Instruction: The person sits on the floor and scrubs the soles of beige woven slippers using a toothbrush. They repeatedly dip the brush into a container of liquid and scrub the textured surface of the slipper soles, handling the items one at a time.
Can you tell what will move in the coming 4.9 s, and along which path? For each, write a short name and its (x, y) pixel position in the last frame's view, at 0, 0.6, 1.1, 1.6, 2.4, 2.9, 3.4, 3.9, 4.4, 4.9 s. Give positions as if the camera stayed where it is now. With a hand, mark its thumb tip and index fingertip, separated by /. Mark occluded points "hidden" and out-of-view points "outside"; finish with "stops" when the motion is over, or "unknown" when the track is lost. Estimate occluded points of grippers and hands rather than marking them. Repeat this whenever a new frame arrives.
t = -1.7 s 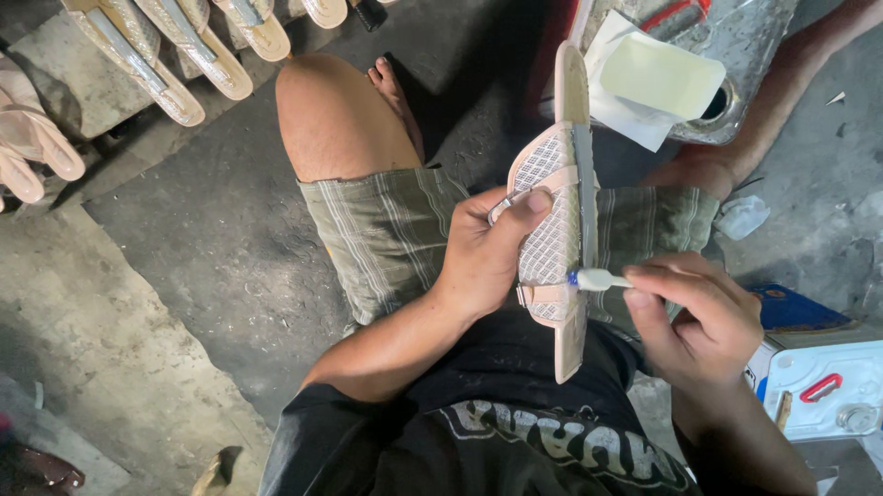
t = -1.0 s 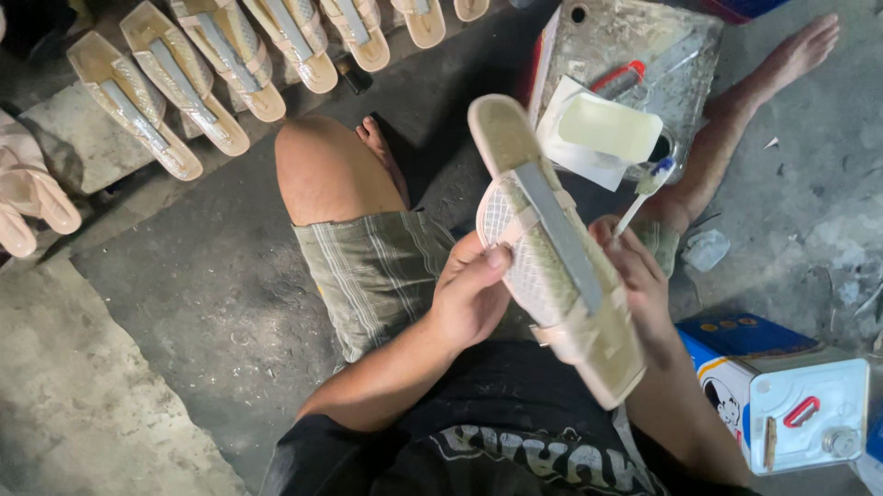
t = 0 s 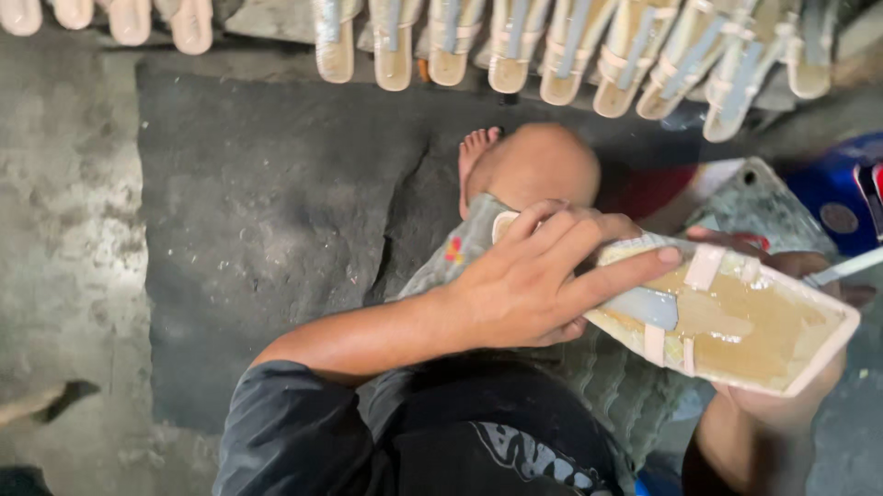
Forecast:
white and blue toothbrush: (844, 269) (706, 291) (665, 268) (684, 282) (797, 377) (794, 399) (813, 348) (770, 419) (780, 432) (783, 449)
beige woven slipper: (683, 306) outside (369, 33) (626, 88) stops
beige woven slipper: (189, 21) hidden hidden (131, 19) (719, 269) (750, 341) (749, 359) (784, 366) (795, 371) (813, 381)
left hand: (580, 303)/(652, 244) (273, 25)/(196, 2) unknown
right hand: (777, 310)/(767, 277) (687, 251)/(694, 248) (637, 234)/(658, 240) (661, 243)/(678, 249) (681, 370)/(742, 364) (740, 399)/(781, 389) (815, 359)/(822, 343) (773, 434)/(785, 416) (777, 442)/(801, 436) (781, 454)/(802, 450)

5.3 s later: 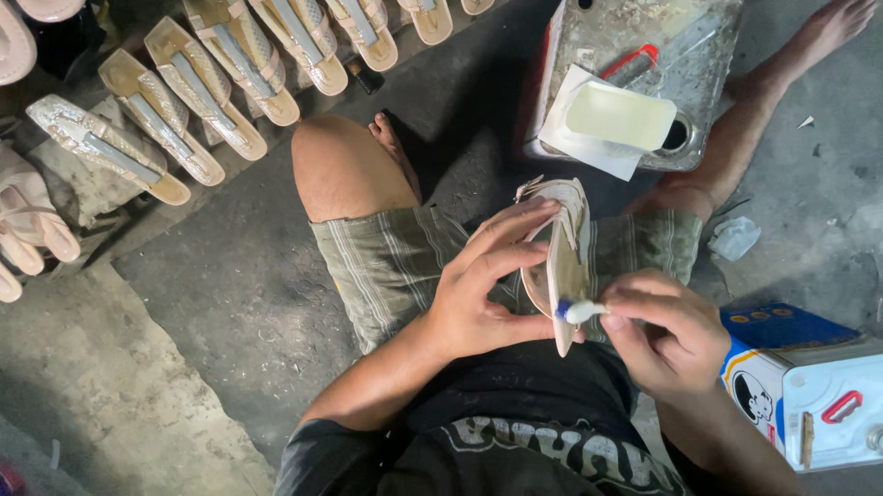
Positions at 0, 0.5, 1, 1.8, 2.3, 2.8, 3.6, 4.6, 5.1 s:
white and blue toothbrush: (602, 310) (610, 316) (619, 299) (684, 148) (694, 178) (610, 263) (611, 285) (586, 316) (638, 276)
beige woven slipper: (559, 262) (565, 273) (574, 307) (536, 299) (524, 297) (556, 324) (545, 333) (499, 265) (568, 142)
left hand: (571, 336)/(546, 250) (573, 346)/(543, 234) (568, 372)/(565, 246) (484, 213)/(544, 222) (484, 231)/(517, 209) (543, 294)/(559, 219) (528, 288)/(547, 214) (438, 209)/(477, 161) (469, 212)/(516, 199)
right hand: (608, 313)/(617, 300) (618, 312)/(629, 301) (631, 292)/(642, 282) (689, 159)/(690, 142) (683, 177)/(682, 166) (615, 268)/(622, 257) (622, 279)/(627, 271) (597, 323)/(596, 299) (584, 289)/(583, 257)

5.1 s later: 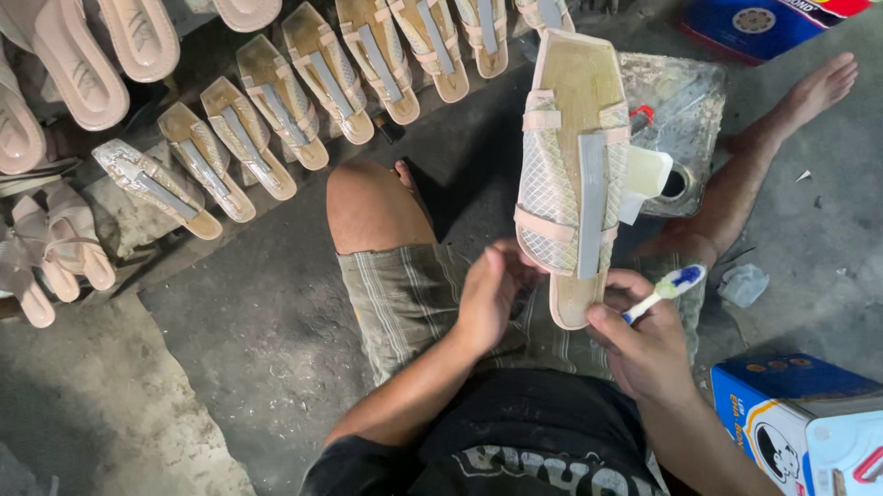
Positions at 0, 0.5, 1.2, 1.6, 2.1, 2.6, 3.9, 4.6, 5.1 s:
white and blue toothbrush: (648, 302) (659, 208) (688, 227) (653, 245) (631, 273) (610, 307) (595, 350) (656, 211) (608, 376)
beige woven slipper: (573, 176) (496, 213) (546, 242) (587, 277) (573, 253) (553, 230) (523, 223) (589, 261) (532, 226)
left hand: (480, 243)/(526, 230) (459, 241)/(532, 227) (505, 267)/(559, 274) (543, 307)/(590, 326) (529, 300)/(582, 327) (512, 294)/(574, 322) (498, 284)/(566, 285) (515, 285)/(600, 303) (493, 243)/(557, 239)
right hand: (595, 315)/(594, 284) (655, 214)/(659, 196) (699, 242)/(696, 223) (657, 256)/(661, 247) (639, 271)/(648, 264) (614, 301)/(624, 295) (604, 338)/(612, 335) (664, 240)/(666, 231) (582, 318)/(608, 313)

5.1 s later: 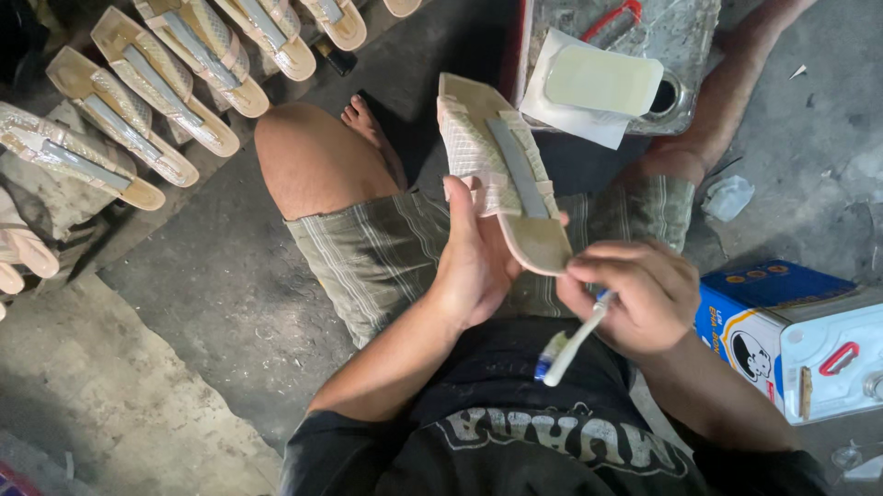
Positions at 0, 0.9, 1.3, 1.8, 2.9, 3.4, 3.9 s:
white and blue toothbrush: (585, 331) (648, 97) (675, 152) (590, 266) (601, 250) (608, 230) (627, 251)
beige woven slipper: (499, 168) (497, 208) (492, 198) (504, 194) (554, 258) (546, 282) (551, 298)
left hand: (455, 191)/(529, 181) (517, 237)/(468, 171) (508, 245)/(490, 246) (532, 252)/(530, 285) (557, 308)/(531, 209) (548, 329)/(526, 197) (539, 326)/(531, 199)
right hand: (557, 269)/(585, 263) (650, 99)/(643, 92) (677, 161)/(674, 146) (601, 273)/(601, 260) (607, 256)/(616, 241) (618, 226)/(627, 217) (646, 239)/(647, 225)

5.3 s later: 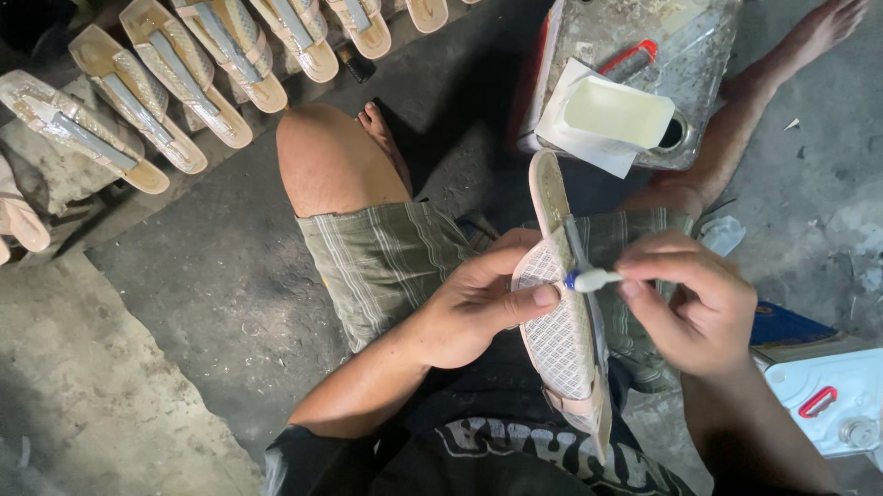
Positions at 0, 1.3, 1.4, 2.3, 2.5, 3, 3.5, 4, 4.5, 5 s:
white and blue toothbrush: (617, 277) (655, 132) (647, 117) (611, 252) (593, 277) (575, 315) (587, 308) (595, 310) (584, 314) (632, 218)
beige woven slipper: (566, 310) (537, 305) (526, 297) (546, 272) (539, 262) (527, 237) (530, 237) (530, 234) (528, 243) (501, 214)
left hand: (547, 299)/(572, 272) (495, 242)/(537, 224) (485, 236)/(528, 216) (536, 266)/(549, 237) (532, 254)/(545, 226) (511, 223)/(524, 204) (515, 229)/(527, 210) (517, 231)/(528, 213) (514, 236)/(527, 214) (458, 239)/(457, 165)
right hand: (624, 274)/(629, 261) (654, 132)/(651, 122) (653, 121)/(650, 114) (612, 263)/(620, 250) (598, 281)/(607, 271) (580, 311)/(590, 301) (588, 304)/(598, 295) (603, 303)/(613, 298) (593, 304)/(598, 294) (610, 240)/(588, 221)

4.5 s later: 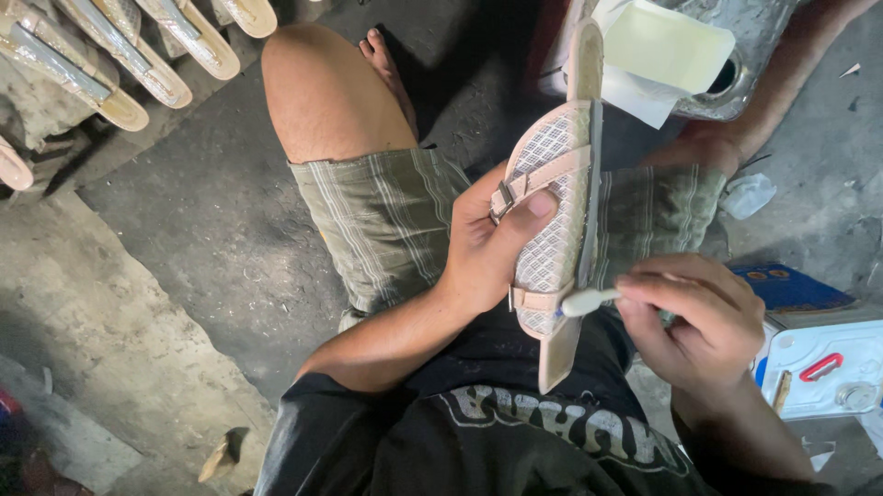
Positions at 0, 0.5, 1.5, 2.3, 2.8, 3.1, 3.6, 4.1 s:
white and blue toothbrush: (611, 293) (677, 190) (746, 54) (556, 169) (551, 165) (547, 162) (543, 158) (594, 112)
beige woven slipper: (555, 209) (527, 174) (527, 192) (147, 189) (41, 188) (29, 189) (30, 191) (43, 191)
left hand: (544, 202)/(560, 177) (485, 203)/(486, 113) (332, 264)/(253, 227) unknown
right hand: (622, 283)/(631, 273) (648, 213)/(625, 190) (695, 128)/(708, 47) (496, 104)/(465, 114) (498, 111)/(480, 126) (501, 90)/(471, 105) (496, 87)/(490, 86) (535, 73)/(551, 66)

